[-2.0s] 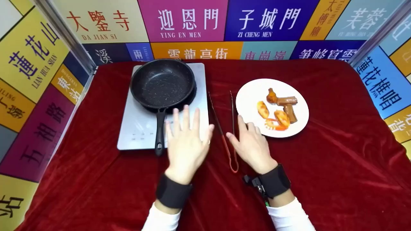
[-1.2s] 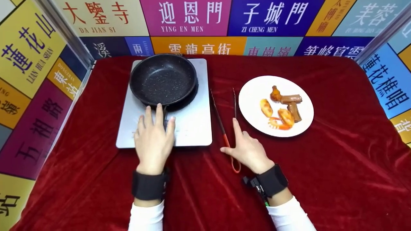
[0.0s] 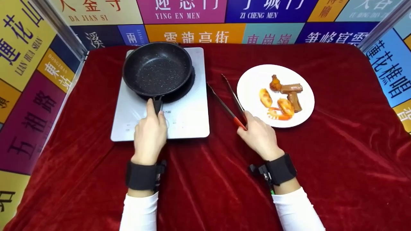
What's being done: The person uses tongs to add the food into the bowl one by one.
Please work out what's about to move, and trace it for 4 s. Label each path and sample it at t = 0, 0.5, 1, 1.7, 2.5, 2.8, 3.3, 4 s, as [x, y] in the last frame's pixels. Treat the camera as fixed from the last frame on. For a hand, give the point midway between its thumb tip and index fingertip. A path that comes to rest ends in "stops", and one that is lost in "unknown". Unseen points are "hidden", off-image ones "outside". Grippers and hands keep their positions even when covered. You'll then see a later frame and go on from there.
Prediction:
metal tongs with red handles: [232, 110] [234, 108] [238, 105] [262, 99] [288, 97] [287, 99] [285, 100] [283, 100]
right hand: [246, 117] [248, 114] [252, 112] [276, 110] [301, 111] [299, 113] [296, 112] [292, 115]

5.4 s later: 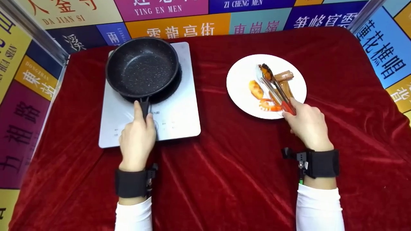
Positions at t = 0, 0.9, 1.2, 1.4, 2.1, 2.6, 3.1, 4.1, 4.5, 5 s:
metal tongs with red handles: [277, 92] [273, 87] [267, 84] [260, 82] [235, 80] [210, 76] [196, 75] [179, 89] [173, 94] [172, 96]
orange-brown chicken drumstick: [265, 73] [262, 66] [254, 62] [247, 59] [217, 56] [191, 53] [177, 54] [156, 69] [150, 75] [150, 78]
right hand: [289, 103] [286, 99] [280, 98] [275, 97] [253, 97] [231, 93] [217, 92] [201, 101] [196, 104] [195, 106]

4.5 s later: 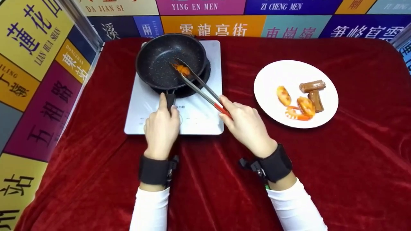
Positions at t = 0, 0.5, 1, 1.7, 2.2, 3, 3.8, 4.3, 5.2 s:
metal tongs with red handles: [203, 90] [202, 92] [202, 93] [202, 91] [205, 87] [239, 84] [279, 99] [287, 106] [296, 115]
orange-brown chicken drumstick: [182, 69] [182, 72] [183, 75] [175, 73] stops
right hand: [224, 103] [224, 105] [224, 105] [226, 104] [231, 101] [260, 101] [297, 115] [305, 124] [312, 131]

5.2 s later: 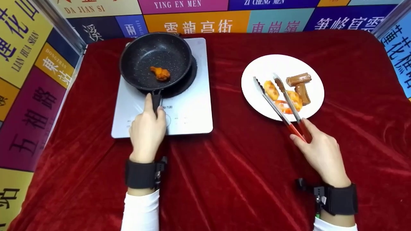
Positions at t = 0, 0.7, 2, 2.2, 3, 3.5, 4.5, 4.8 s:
metal tongs with red handles: [283, 109] [285, 110] [288, 110] [288, 110] [281, 97] [254, 84] [209, 79] [199, 79]
yellow grilled chicken wing: [271, 90] [271, 90] [275, 88] [274, 88] [265, 71] [237, 61] [189, 57] [180, 57]
right hand: [300, 124] [302, 124] [301, 125] [301, 125] [294, 113] [271, 102] [228, 96] [220, 96]

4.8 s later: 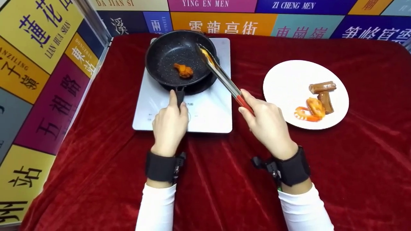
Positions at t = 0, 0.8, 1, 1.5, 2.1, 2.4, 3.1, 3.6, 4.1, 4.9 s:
metal tongs with red handles: [225, 78] [218, 81] [217, 82] [217, 83] [215, 85] [213, 87] [213, 86] [224, 79] [253, 82] [307, 113]
yellow grilled chicken wing: [207, 56] [200, 61] [199, 62] [199, 65] [196, 66] stops
right hand: [244, 97] [237, 97] [236, 98] [235, 99] [236, 100] [234, 101] [237, 100] [249, 97] [278, 103] [325, 134]

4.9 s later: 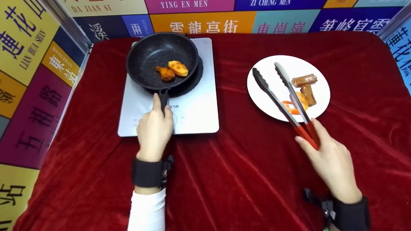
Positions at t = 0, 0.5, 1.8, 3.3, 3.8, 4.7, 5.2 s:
metal tongs with red handles: [289, 107] [312, 118] [316, 124] [308, 125] [313, 119] [282, 86] [250, 73]
yellow grilled chicken wing: [301, 101] [301, 101] [301, 99] [291, 98] [294, 92] [261, 61] [230, 49]
right hand: [308, 126] [326, 135] [330, 142] [321, 141] [324, 137] [300, 106] [268, 90]

